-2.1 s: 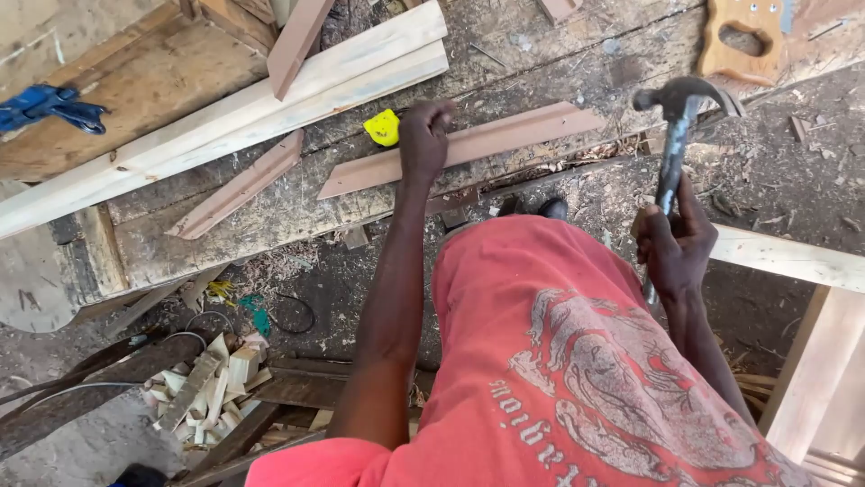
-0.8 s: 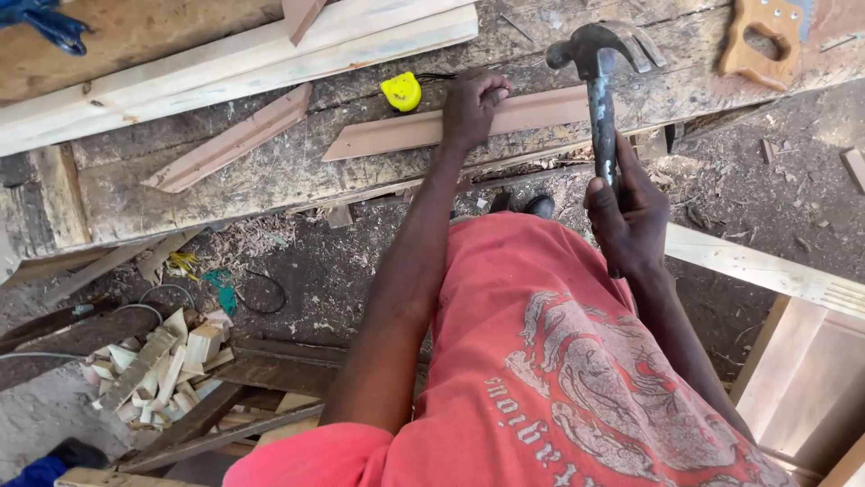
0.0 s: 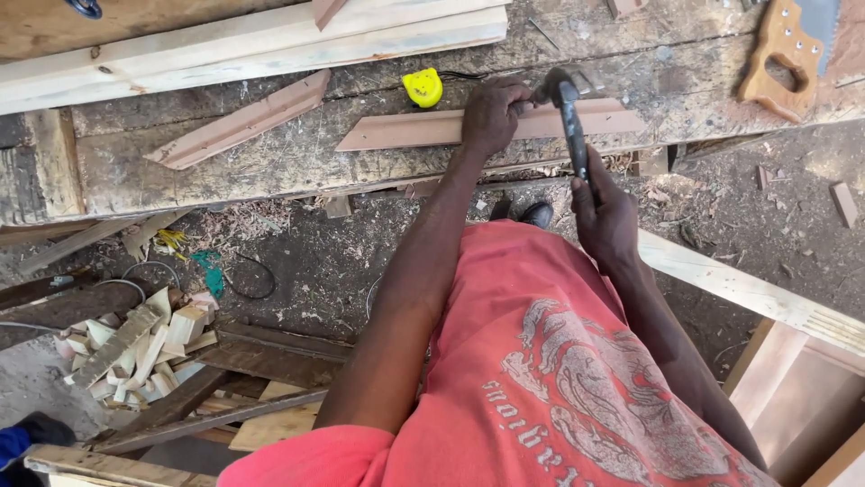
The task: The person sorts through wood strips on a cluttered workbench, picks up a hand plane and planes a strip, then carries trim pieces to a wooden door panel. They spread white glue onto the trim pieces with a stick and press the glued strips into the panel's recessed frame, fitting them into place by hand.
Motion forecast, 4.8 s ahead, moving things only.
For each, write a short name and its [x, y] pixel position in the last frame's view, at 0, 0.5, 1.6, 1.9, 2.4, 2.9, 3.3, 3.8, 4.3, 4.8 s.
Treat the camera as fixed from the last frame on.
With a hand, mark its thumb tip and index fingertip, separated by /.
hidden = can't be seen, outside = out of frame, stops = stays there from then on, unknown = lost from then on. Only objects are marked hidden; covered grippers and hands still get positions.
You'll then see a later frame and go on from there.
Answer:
metal claw hammer: [573, 133] [578, 126] [677, 184] [689, 187] [698, 191] [688, 191] [719, 195] [734, 203] [741, 204] [736, 212]
left hand: [520, 105]/[533, 98] [501, 105]/[513, 76] [566, 59]/[566, 57] [553, 52]/[550, 56] [521, 47]/[537, 55] [519, 24]/[525, 21] [545, 43]/[533, 23] [561, 29]/[577, 25] [591, 49]/[590, 49] [579, 15]/[577, 12]
right hand: [579, 182]/[591, 145] [587, 166]/[592, 135] [656, 228]/[679, 203] [668, 230]/[682, 206] [677, 235]/[708, 211] [670, 237]/[699, 210] [689, 241]/[722, 220] [703, 244]/[739, 226] [708, 243]/[744, 225] [704, 248]/[742, 233]

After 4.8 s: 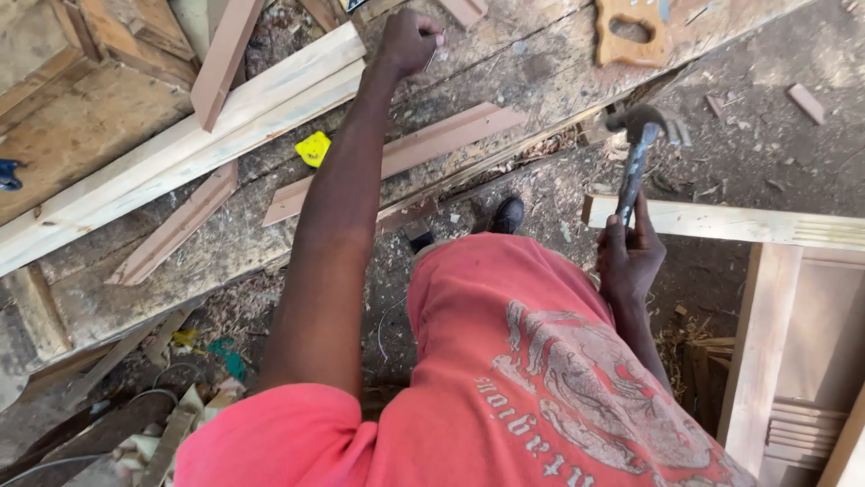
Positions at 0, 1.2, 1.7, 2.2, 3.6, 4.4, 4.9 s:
metal claw hammer: [632, 173] [621, 183] [640, 187] [619, 168] [358, 188] [363, 168] [446, 164]
left hand: [444, 38]/[442, 35] [396, 122]/[395, 113] [394, 114]/[398, 113] [320, 184]/[325, 175] [350, 167]/[349, 167] [337, 176]/[319, 168] [328, 158]/[315, 148]
right hand: [616, 217]/[647, 191] [606, 221]/[632, 193] [619, 221]/[648, 195] [601, 213]/[627, 177] [394, 222]/[375, 191] [393, 217]/[384, 181] [463, 205]/[461, 170]

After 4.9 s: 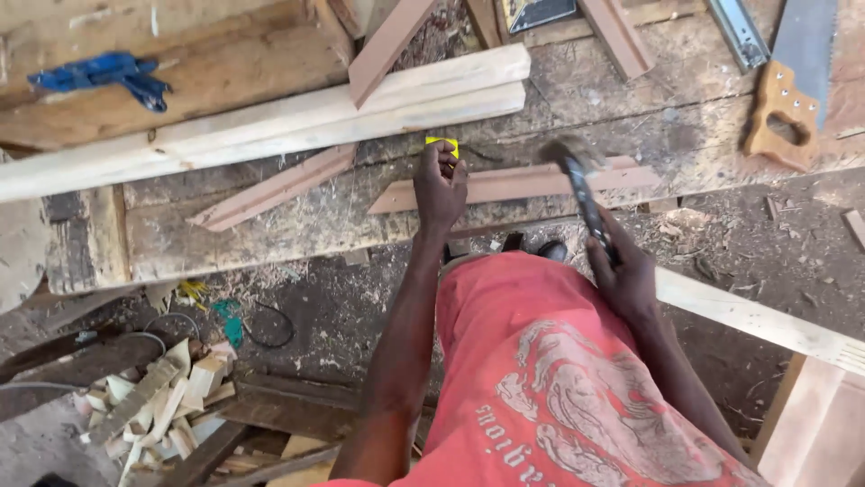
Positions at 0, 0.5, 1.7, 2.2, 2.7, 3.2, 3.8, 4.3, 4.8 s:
metal claw hammer: [587, 200] [694, 152] [699, 101] [714, 91] [713, 102] [709, 106] [710, 97] stops
yellow try square with black stock: [527, 11] [527, 11] [527, 11] [527, 11] [527, 11] [527, 11] [527, 11] [527, 11] outside
left hand: [458, 161]/[451, 148] [439, 55]/[437, 44] [440, 57]/[440, 59] [447, 61]/[446, 63] [434, 59]/[445, 55] [462, 49]/[437, 15] [464, 51]/[448, 0] outside [531, 26]/outside
right hand: [591, 244]/[600, 210] [686, 189]/[701, 161] [689, 123]/[680, 125] [698, 112]/[692, 125] [697, 120]/[691, 129] [695, 121]/[688, 127] [694, 116]/[686, 121] stops

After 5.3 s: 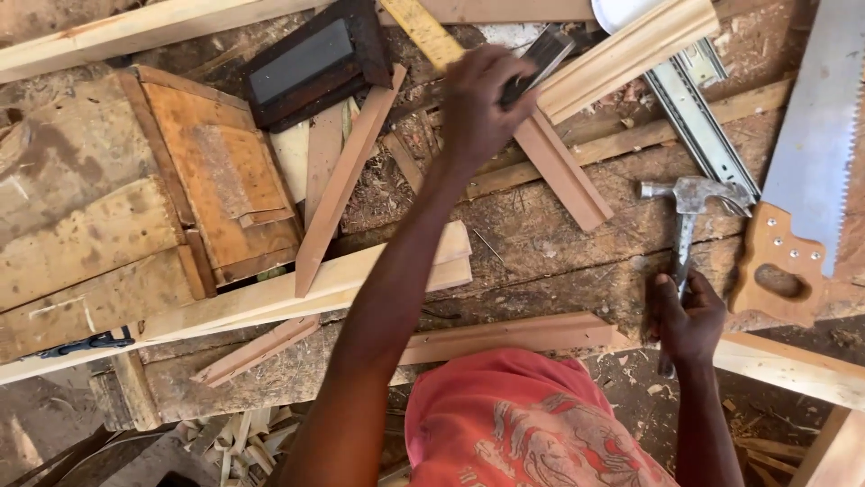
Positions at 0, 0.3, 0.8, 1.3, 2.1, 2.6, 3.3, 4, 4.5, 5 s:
yellow try square with black stock: [446, 51] outside stops
wide mitred pinkish trim strip: [547, 152] [572, 184] [632, 101] [661, 76] stops
pale grooved moulding offcut: [624, 60] [624, 60] [624, 60] [624, 60] [666, 56] [713, 25] stops
left hand: [535, 85]/[530, 68] [587, 72]/[486, 61] [637, 125]/[649, 109] [498, 141]/[498, 130] [599, 181]/[617, 139] [581, 143]/[565, 110] [568, 100]/[568, 94] [572, 163]/[553, 139] [544, 150]/[528, 121] [537, 143]/[511, 110]
right hand: [663, 278]/[658, 288] [666, 280]/[660, 290] [676, 274]/[670, 274] [668, 276]/[662, 272] [667, 274]/[663, 272] [666, 274]/[663, 271] [660, 273]/[657, 285] [665, 273]/[662, 286] [660, 271]/[657, 280] [661, 269]/[656, 277]

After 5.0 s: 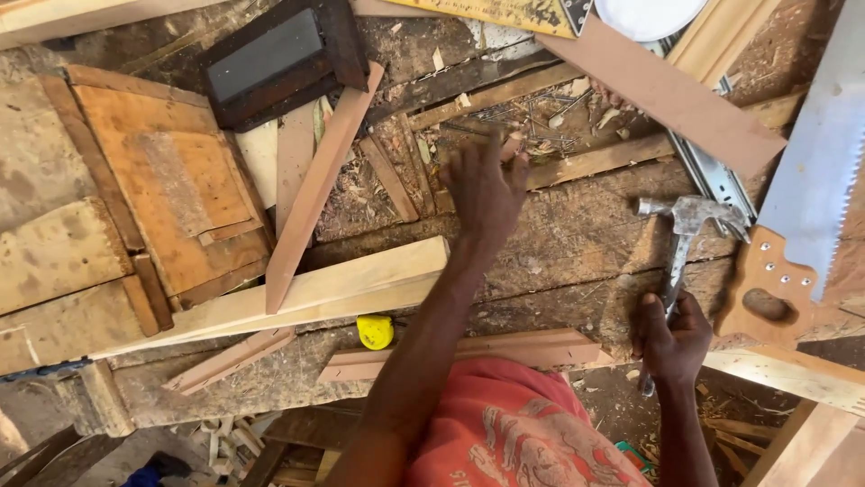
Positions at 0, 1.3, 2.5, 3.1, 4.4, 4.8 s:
metal claw hammer: [674, 273] [675, 274] [674, 274] [675, 274] [632, 486] outside
left hand: [526, 158]/[499, 121] [499, 166]/[494, 139] [453, 154]/[442, 134] [456, 165]/[453, 150] [427, 384]/[429, 379] [441, 369]/[444, 364]
right hand: [650, 297]/[645, 304] [648, 296]/[646, 305] [648, 298]/[646, 309] [650, 297]/[648, 307] outside/[609, 450] outside

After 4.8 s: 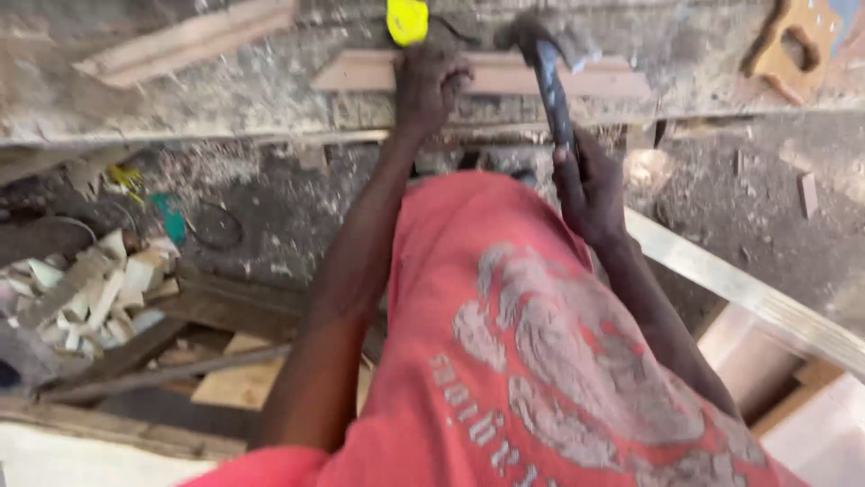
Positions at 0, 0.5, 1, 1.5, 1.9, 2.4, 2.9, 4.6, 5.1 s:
metal claw hammer: [554, 101] [523, 102] [534, 94] [704, 50] [690, 63] [690, 63] [690, 63] [690, 63] hidden
long mitred pinkish trim strip: [484, 74] [484, 74] [484, 74] [469, 89] [184, 55] [96, 241] [200, 95] outside hidden
short mitred pinkish trim strip: [189, 41] [189, 41] [189, 41] [189, 41] [189, 41] [203, 47] [240, 64] outside hidden
left hand: [467, 78]/[471, 75] [476, 76]/[472, 65] [440, 69]/[453, 12] [460, 120]/[458, 53] [263, 121]/[224, 114] [161, 212]/[148, 211] [200, 74]/[214, 52] outside unknown
right hand: [562, 151]/[554, 148] [529, 153]/[533, 149] [530, 135]/[533, 151] [681, 89]/[673, 108] [495, 22]/outside [265, 66]/[258, 40] [309, 141]/[301, 87] outside outside

